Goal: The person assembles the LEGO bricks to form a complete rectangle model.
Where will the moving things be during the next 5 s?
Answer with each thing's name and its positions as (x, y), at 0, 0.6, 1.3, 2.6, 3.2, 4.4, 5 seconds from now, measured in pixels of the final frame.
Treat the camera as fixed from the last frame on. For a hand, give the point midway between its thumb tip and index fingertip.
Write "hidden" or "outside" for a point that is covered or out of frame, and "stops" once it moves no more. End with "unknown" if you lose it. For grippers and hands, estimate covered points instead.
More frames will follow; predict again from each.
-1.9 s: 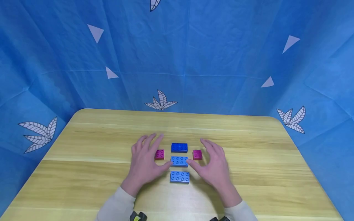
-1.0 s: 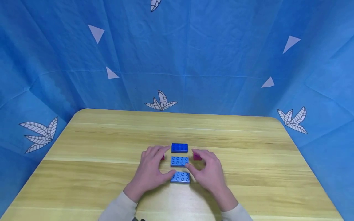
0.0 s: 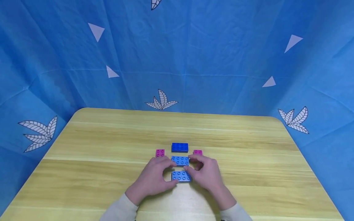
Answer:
light blue 2x4 brick: (181, 177) (181, 177) (179, 177) (173, 175) (171, 173) (169, 170) (170, 169)
light blue 2x4 brick: (180, 161) (180, 161) (179, 161) (184, 163) (186, 163) (188, 164) (188, 165)
left hand: (179, 174) (178, 175) (176, 176) (170, 174) (169, 173) (167, 170) (167, 169)
right hand: (188, 162) (187, 162) (187, 162) (191, 164) (193, 164) stops

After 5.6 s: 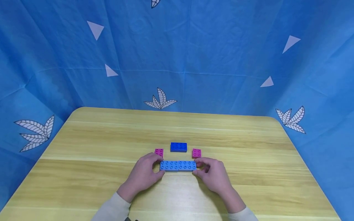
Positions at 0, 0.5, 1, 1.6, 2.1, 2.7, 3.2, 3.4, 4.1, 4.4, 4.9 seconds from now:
right hand: (194, 167) (194, 167) (194, 167) (195, 158) (193, 151) (189, 149) (187, 147) (186, 146) (185, 147) stops

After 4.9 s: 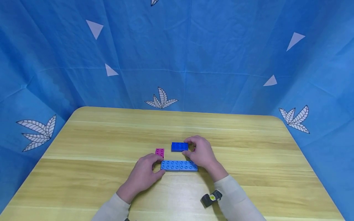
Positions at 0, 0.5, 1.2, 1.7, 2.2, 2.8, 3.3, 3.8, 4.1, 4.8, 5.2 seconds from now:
dark blue 2x4 brick: (180, 147) (179, 147) (179, 148) (179, 151) (179, 156) (179, 160) stops
left hand: (166, 165) (166, 165) (166, 165) (166, 165) (166, 165) (166, 165) (166, 165) (166, 165) (168, 163) (176, 163) (176, 163)
right hand: (184, 147) (184, 147) (184, 148) (184, 152) (183, 157) (185, 162) stops

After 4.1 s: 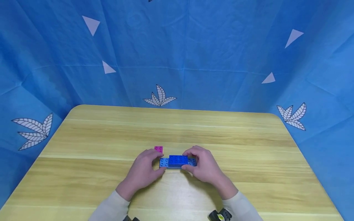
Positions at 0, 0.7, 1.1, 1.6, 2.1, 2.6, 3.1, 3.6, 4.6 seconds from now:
left hand: (166, 161) (174, 161) (174, 161) (174, 161) (174, 161) (174, 161) (174, 162) (173, 161) (169, 162)

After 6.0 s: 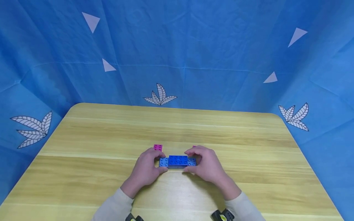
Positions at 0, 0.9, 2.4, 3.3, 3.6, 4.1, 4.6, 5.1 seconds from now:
pink 2x2 brick: (195, 147) (195, 147) (197, 151) (198, 150) (197, 150) (194, 155) (193, 158) (193, 160)
right hand: (185, 161) (198, 151) (197, 151) (198, 150) (198, 151) (194, 156) (193, 160) (192, 161)

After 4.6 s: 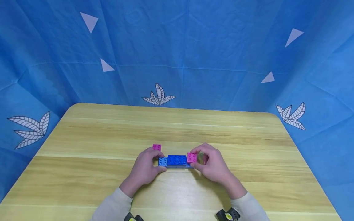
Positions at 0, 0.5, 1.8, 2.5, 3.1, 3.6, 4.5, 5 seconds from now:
left hand: (167, 163) (167, 163) (167, 163) (167, 163) (167, 162) (167, 162) (159, 154) (154, 149)

